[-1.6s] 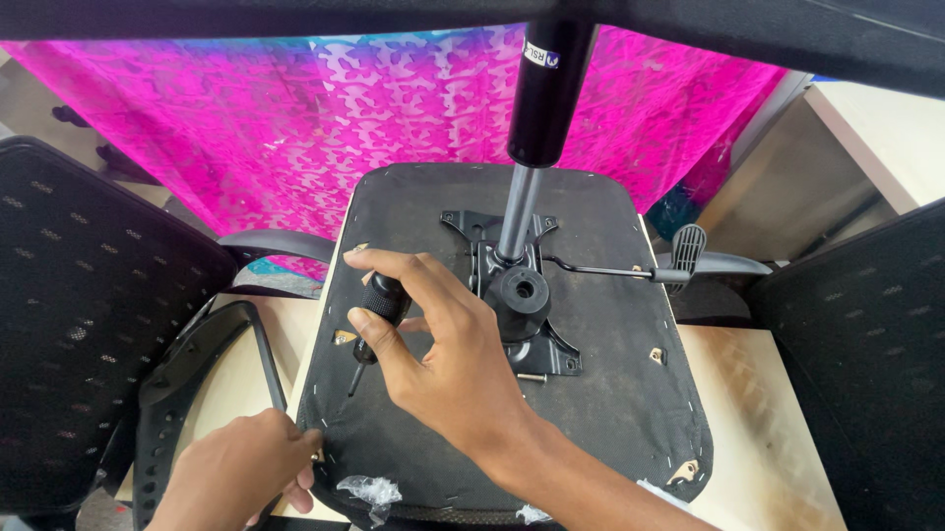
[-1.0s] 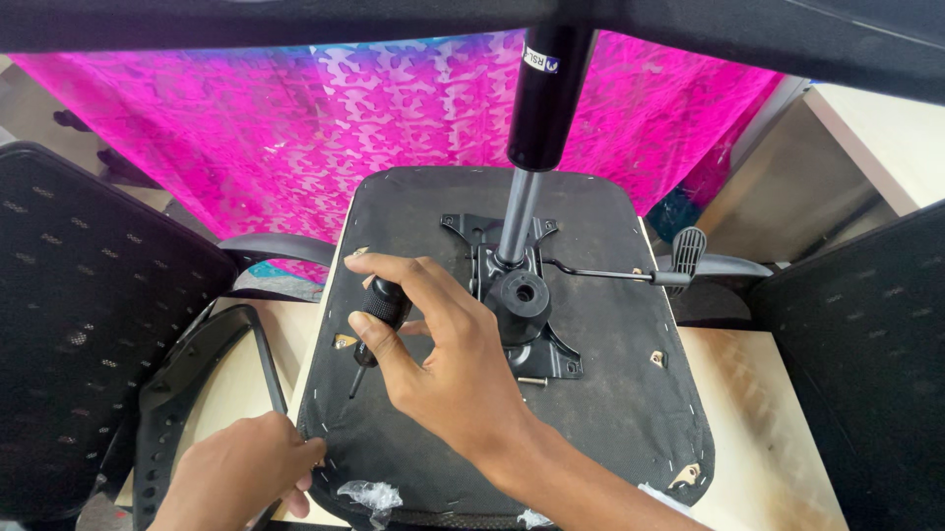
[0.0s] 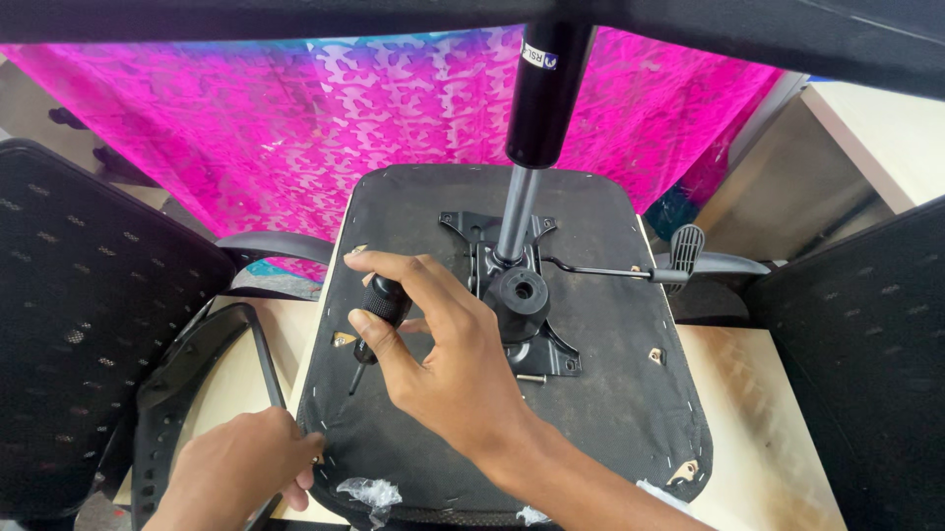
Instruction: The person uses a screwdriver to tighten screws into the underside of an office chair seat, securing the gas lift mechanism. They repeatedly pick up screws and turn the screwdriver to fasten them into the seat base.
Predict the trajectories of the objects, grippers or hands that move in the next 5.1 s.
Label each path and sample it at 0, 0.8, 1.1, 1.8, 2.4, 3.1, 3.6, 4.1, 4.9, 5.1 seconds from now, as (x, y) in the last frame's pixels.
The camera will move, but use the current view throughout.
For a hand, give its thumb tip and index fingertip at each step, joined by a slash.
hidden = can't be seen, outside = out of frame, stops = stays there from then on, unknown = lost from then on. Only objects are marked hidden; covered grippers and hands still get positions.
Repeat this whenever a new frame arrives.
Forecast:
black screwdriver: (378, 316) (380, 315) (380, 316) (379, 318) (386, 312) (490, 237) (556, 240) (506, 264) (434, 291) (424, 298)
silver screw: hidden hidden hidden hidden hidden (454, 394) (526, 384) (519, 370) hidden hidden
left hand: (311, 446)/(293, 491) (312, 448)/(291, 488) (305, 468)/(288, 469) (307, 452)/(282, 503) (306, 461)/(287, 492) (443, 404)/(424, 396) (491, 394)/(489, 376) (426, 323)/(409, 295) (378, 323)/(365, 314) (366, 329)/(351, 316)
right hand: (356, 317)/(350, 260) (357, 317)/(352, 258) (356, 318)/(350, 260) (355, 318)/(349, 263) (365, 314)/(359, 257) (476, 230)/(493, 176) (540, 236)/(562, 180) (482, 280)/(495, 226) (416, 310)/(421, 264) (411, 318)/(420, 268)

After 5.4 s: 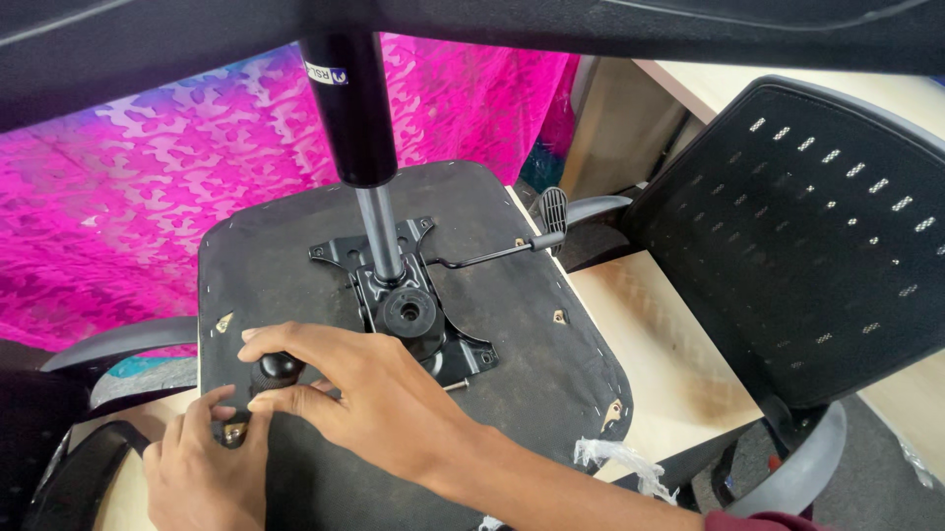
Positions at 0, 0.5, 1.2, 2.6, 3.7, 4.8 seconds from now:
black screwdriver: (272, 375) (266, 386) (253, 399) (167, 395) (120, 386) (88, 402)
left hand: (263, 410)/(227, 400) (258, 425)/(233, 424) (250, 433)/(238, 421) (235, 433)/(211, 433) (223, 432)/(211, 424) (216, 444)/(201, 431)
right hand: (258, 406)/(247, 343) (251, 418)/(238, 359) (251, 431)/(229, 381) (155, 422)/(112, 361) (99, 410)/(51, 339) (64, 434)/(22, 363)

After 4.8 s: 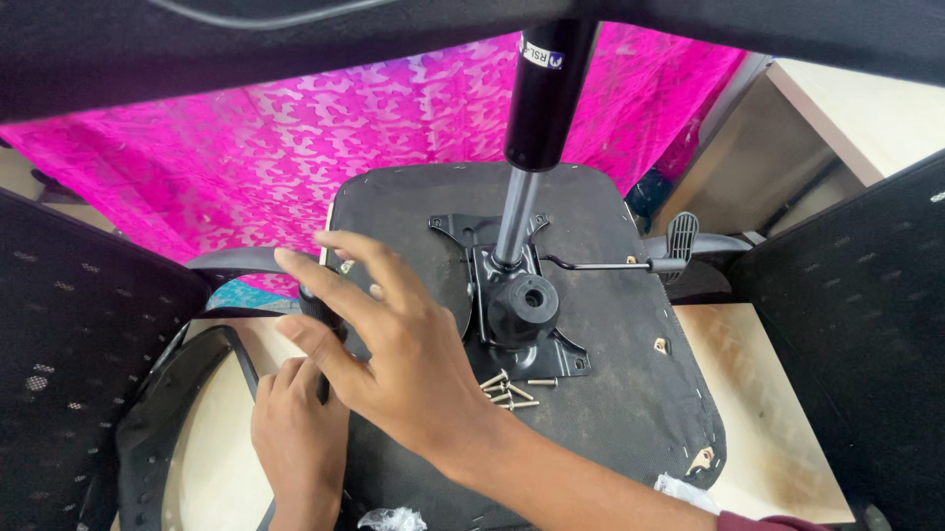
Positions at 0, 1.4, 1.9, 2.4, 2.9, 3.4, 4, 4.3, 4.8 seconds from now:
left hand: (340, 378)/(329, 362) (351, 333)/(305, 289) (355, 336)/(304, 278) (367, 342)/(327, 281) (361, 334)/(332, 279) (360, 347)/(334, 273) (356, 340)/(326, 276) (353, 323)/(309, 286) (355, 331)/(312, 286)
right hand: (295, 333)/(285, 261) (309, 331)/(314, 247) (307, 337)/(301, 266) (287, 344)/(278, 274) (293, 323)/(277, 243) (297, 331)/(283, 264) (315, 321)/(303, 241) (292, 340)/(282, 260) (311, 330)/(302, 253)

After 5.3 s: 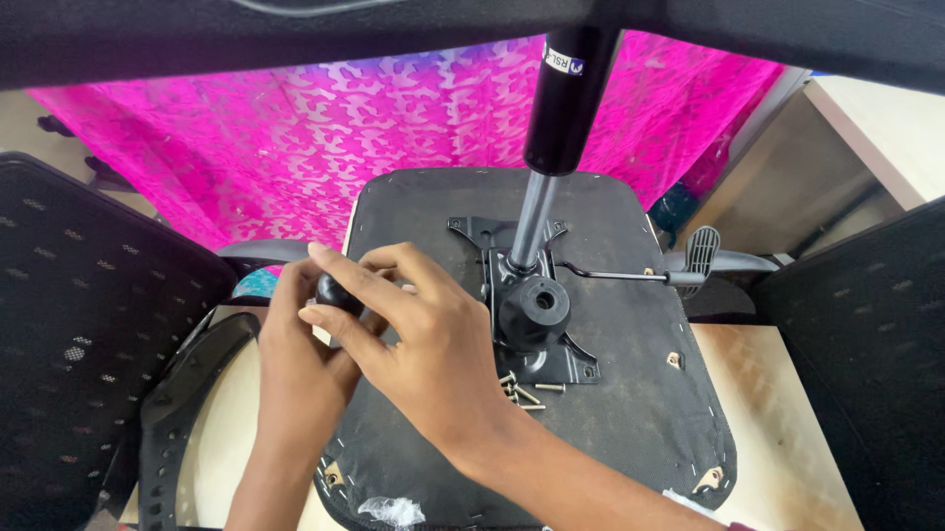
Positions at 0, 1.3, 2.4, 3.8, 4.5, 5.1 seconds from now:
left hand: (381, 314)/(334, 263) (386, 318)/(347, 247) (385, 314)/(336, 249) (358, 328)/(335, 272) (365, 321)/(341, 266) (365, 317)/(318, 273)
right hand: (323, 325)/(326, 261) (348, 281)/(332, 211) (337, 297)/(324, 228) (331, 303)/(328, 230) (343, 289)/(331, 215) (334, 307)/(338, 226)

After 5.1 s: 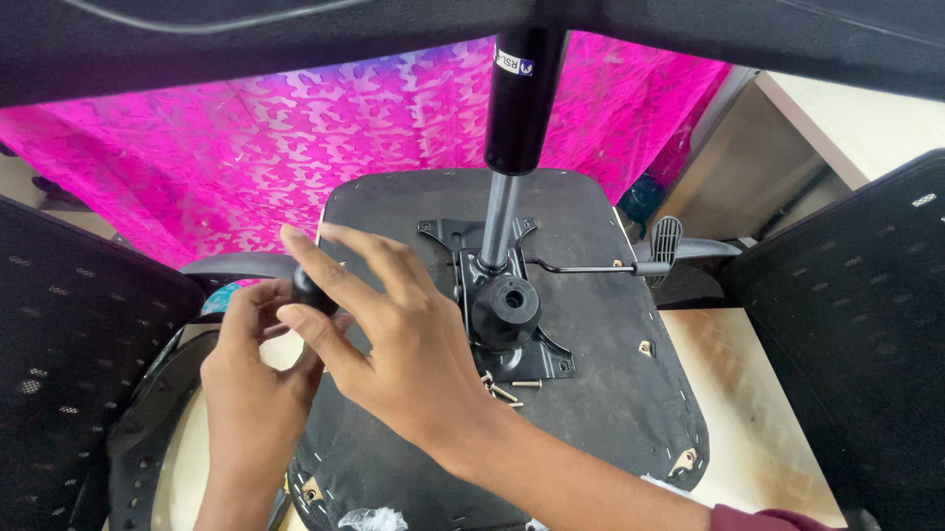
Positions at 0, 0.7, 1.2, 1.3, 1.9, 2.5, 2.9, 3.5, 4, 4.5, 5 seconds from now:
left hand: (333, 329)/(281, 288) (336, 327)/(305, 276) (335, 325)/(301, 276) (333, 324)/(283, 284) (332, 329)/(293, 283) (335, 323)/(299, 278) (336, 329)/(303, 278) (331, 325)/(288, 287) (338, 330)/(296, 281) (334, 331)/(306, 283) (334, 328)/(303, 273)
right hand: (292, 322)/(290, 241) (304, 299)/(282, 229) (303, 299)/(286, 234) (298, 323)/(288, 250) (292, 321)/(275, 260) (309, 296)/(286, 224) (307, 300)/(289, 226) (291, 315)/(284, 244) (291, 315)/(279, 255) (294, 302)/(268, 234) (308, 303)/(287, 232)

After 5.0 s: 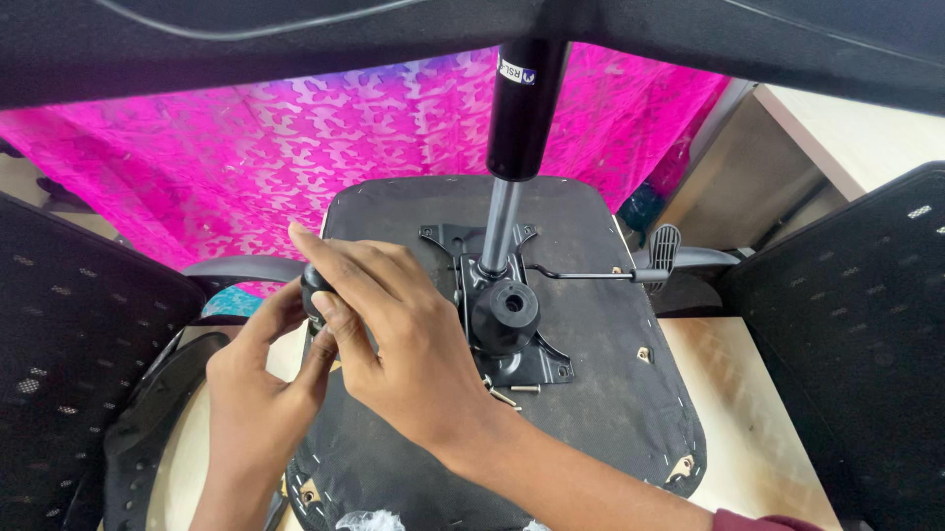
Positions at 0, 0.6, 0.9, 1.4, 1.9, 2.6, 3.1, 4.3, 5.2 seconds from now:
left hand: (338, 329)/(309, 275) (339, 328)/(294, 290) (337, 326)/(307, 279) (338, 327)/(300, 283) (340, 332)/(299, 297) (344, 336)/(319, 291) (341, 332)/(318, 286) (347, 335)/(308, 277) (342, 332)/(316, 279)
right hand: (316, 304)/(298, 233) (310, 330)/(299, 261) (315, 299)/(304, 230) (313, 298)/(298, 232) (309, 327)/(303, 250) (318, 300)/(304, 234) (320, 303)/(311, 229) (310, 299)/(296, 234) (316, 295)/(302, 222)

